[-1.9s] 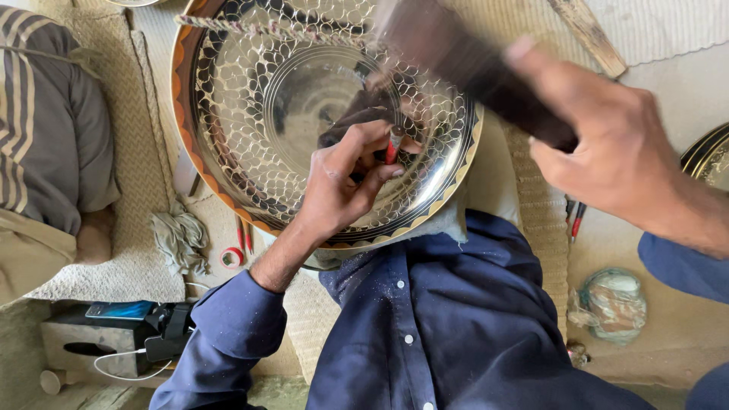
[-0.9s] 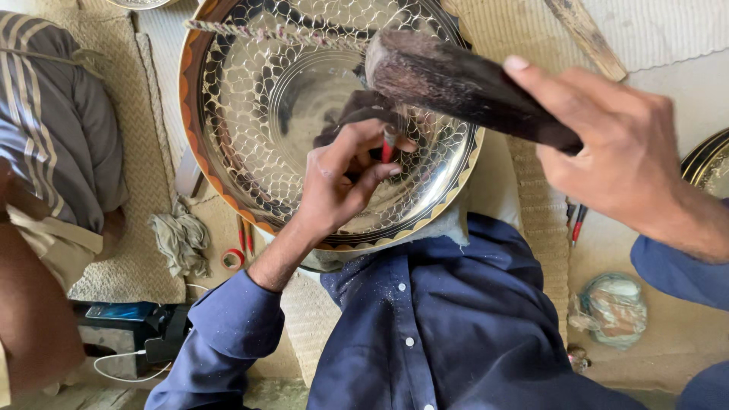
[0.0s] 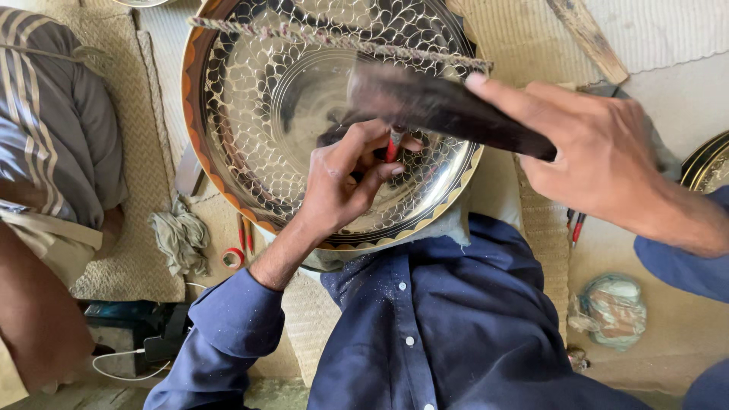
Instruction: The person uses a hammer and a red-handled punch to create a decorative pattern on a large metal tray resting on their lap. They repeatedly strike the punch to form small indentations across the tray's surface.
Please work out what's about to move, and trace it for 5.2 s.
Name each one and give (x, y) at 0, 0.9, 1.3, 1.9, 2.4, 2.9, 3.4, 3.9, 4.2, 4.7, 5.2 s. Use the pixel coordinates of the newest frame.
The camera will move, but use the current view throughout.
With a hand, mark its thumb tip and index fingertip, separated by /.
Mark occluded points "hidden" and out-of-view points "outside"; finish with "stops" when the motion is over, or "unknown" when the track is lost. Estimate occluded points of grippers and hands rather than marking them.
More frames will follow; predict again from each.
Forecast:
dark wooden mallet stick: (461, 110) (471, 79) (506, 67) (645, 60) (486, 83) (465, 110) (467, 111) (531, 129) (537, 132) (640, 94) (488, 130)
red-handled metal punch: (394, 145) (393, 145) (394, 146) (390, 151) (395, 153) (384, 143) (388, 147) (401, 169) (401, 170) stops
left hand: (395, 165)/(387, 127) (395, 164)/(388, 127) (392, 167)/(387, 130) (394, 170)/(385, 135) (395, 171)/(390, 134) (392, 162)/(385, 124) (395, 164)/(387, 130) (406, 194)/(400, 145) (406, 195)/(399, 144) (405, 198)/(404, 146) (404, 199)/(404, 147)
right hand: (522, 138)/(478, 80) (530, 130)/(513, 62) (518, 138)/(526, 32) (567, 113)/(602, 86) (524, 129)/(523, 51) (523, 138)/(494, 83) (545, 143)/(502, 96) (486, 191)/(511, 168) (510, 202)/(536, 163) (555, 169)/(640, 72) (544, 184)/(522, 106)

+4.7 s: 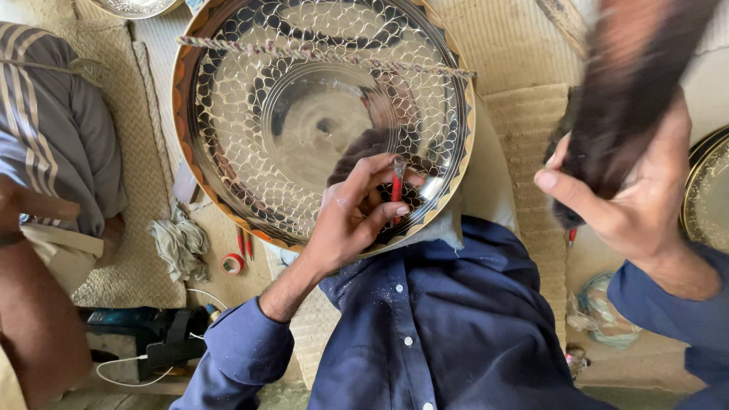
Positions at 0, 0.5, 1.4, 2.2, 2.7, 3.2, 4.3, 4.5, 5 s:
dark wooden mallet stick: (624, 102) (478, 139) (505, 118) (516, 133) (519, 143) (493, 167) (496, 133) (511, 109) (486, 157)
left hand: (399, 208)/(395, 157) (397, 208)/(396, 158) (400, 210)/(399, 160) (402, 204)/(396, 157) (403, 207)/(408, 164) (402, 212)/(408, 177) (410, 206)/(409, 160) (409, 205)/(407, 160) (415, 203)/(413, 174)
right hand: (544, 176)/(623, 80) (536, 190)/(510, 116) (528, 193)/(528, 109) (518, 190)/(549, 118) (543, 193)/(545, 128) (544, 186)/(496, 140) (536, 180)/(517, 113) (536, 175)/(537, 96) (560, 190)/(512, 138)

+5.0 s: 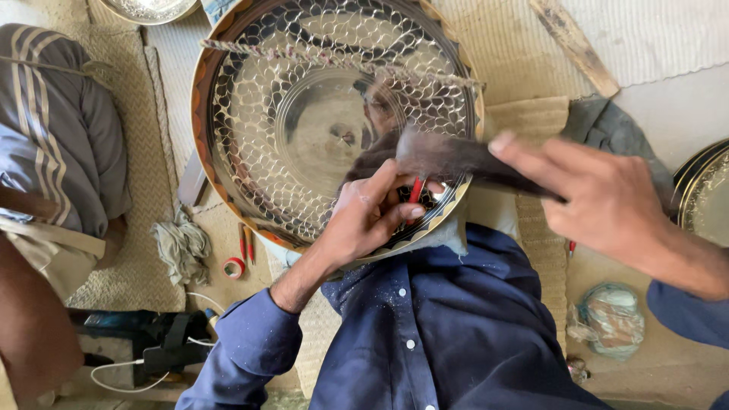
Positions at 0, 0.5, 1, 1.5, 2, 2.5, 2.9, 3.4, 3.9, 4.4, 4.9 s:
dark wooden mallet stick: (490, 165) (494, 163) (496, 148) (527, 121) (567, 100) (582, 91) (539, 150) (596, 142) (492, 148) (511, 103) (539, 79)
red-handled metal punch: (417, 190) (416, 189) (416, 189) (419, 188) (419, 189) (418, 188) (385, 165) (408, 180) stops
left hand: (421, 207)/(420, 179) (418, 207)/(425, 165) (418, 203)/(424, 158) (418, 206)/(422, 161) (415, 208)/(422, 165) (415, 207)/(417, 163) (396, 182)/(390, 145) (410, 203)/(408, 160) (409, 200)/(408, 158) (410, 199)/(409, 159) (409, 198)/(414, 158)
right hand: (561, 199)/(516, 148) (559, 195)/(513, 141) (547, 188)/(523, 117) (544, 185)/(549, 94) (547, 180)/(578, 75) (556, 178)/(587, 103) (511, 199)/(549, 140) (523, 203)/(575, 162) (535, 193)/(532, 123) (527, 176)/(528, 91) (535, 170)/(528, 92)

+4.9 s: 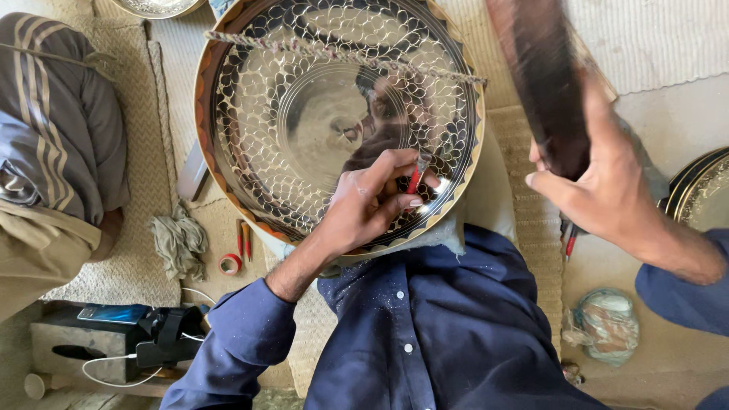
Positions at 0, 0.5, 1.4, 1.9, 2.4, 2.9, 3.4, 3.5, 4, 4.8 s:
dark wooden mallet stick: (544, 82) (515, 100) (489, 112) (500, 98) (531, 87) (508, 132) (562, 130) (615, 116) (490, 118) (492, 94)
red-handled metal punch: (416, 177) (414, 174) (418, 173) (418, 172) (418, 174) (395, 163) (409, 174) (410, 173) (409, 171) (403, 165)
left hand: (412, 196)/(417, 157) (413, 195)/(414, 154) (413, 196)/(415, 152) (414, 196)/(416, 154) (415, 194)/(422, 154) (404, 178)/(404, 150) (412, 195)/(412, 151) (411, 195)/(412, 152) (409, 192)/(405, 149) (408, 185)/(401, 144)
right hand: (537, 172)/(533, 94) (546, 160)/(565, 75) (535, 163)/(515, 86) (530, 167)/(524, 81) (536, 167)/(552, 77) (526, 187)/(542, 116) (508, 192)/(553, 146) (537, 183)/(620, 132) (529, 174)/(520, 103) (530, 157)/(505, 90)

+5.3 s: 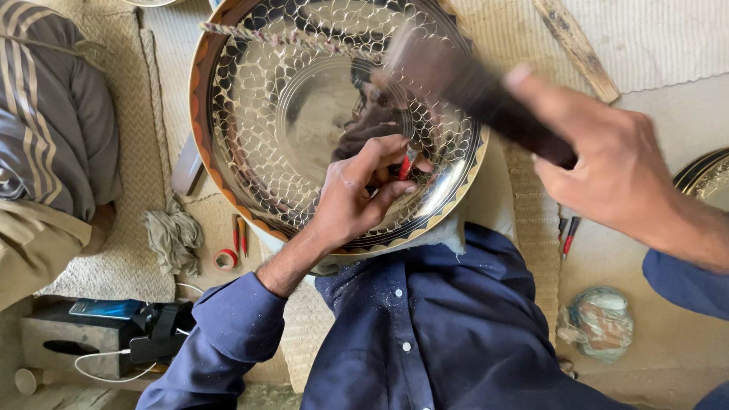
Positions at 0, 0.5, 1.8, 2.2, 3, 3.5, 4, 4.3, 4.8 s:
dark wooden mallet stick: (481, 97) (473, 123) (539, 132) (665, 137) (507, 93) (495, 129) (489, 123) (474, 93) (488, 86)
red-handled metal punch: (407, 165) (408, 163) (406, 157) (407, 156) (403, 153) stops
left hand: (408, 186)/(402, 142) (409, 181)/(404, 141) (407, 177)/(404, 137) (407, 177)/(405, 137) (405, 174)/(400, 133) (403, 174)/(397, 137) (403, 173)/(401, 133) (406, 172)/(398, 131) (400, 169)/(398, 138)
right hand: (533, 155)/(512, 80) (540, 150)/(521, 64) (489, 189)/(535, 150) (570, 186)/(690, 127) (552, 154)/(557, 71) (572, 151)/(500, 104) (554, 135)/(487, 99) (536, 143)/(507, 61) (532, 146)/(527, 56)

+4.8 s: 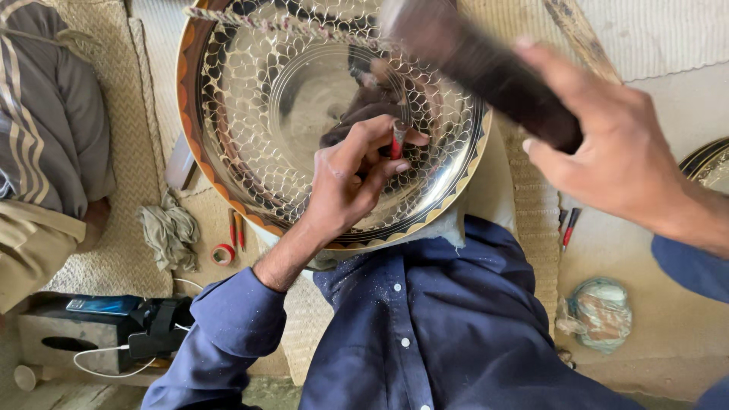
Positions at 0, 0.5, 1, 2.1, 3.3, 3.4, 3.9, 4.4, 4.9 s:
dark wooden mallet stick: (487, 71) (492, 64) (500, 69) (483, 115) (673, 149) (666, 150) (531, 65) (483, 111) (473, 70)
left hand: (397, 159)/(394, 127) (398, 163)/(397, 121) (400, 167)/(396, 125) (401, 172)/(403, 129) (411, 160)/(410, 119) (408, 161)/(407, 119) (408, 161)/(404, 122) (405, 160)/(403, 132) (402, 153)/(400, 113)
right hand: (533, 134)/(528, 38) (536, 130)/(503, 50) (531, 131)/(532, 30) (565, 141)/(501, 87) (558, 172)/(641, 105) (546, 166)/(609, 95) (531, 145)/(522, 60) (541, 123)/(514, 54) (537, 117)/(539, 41)

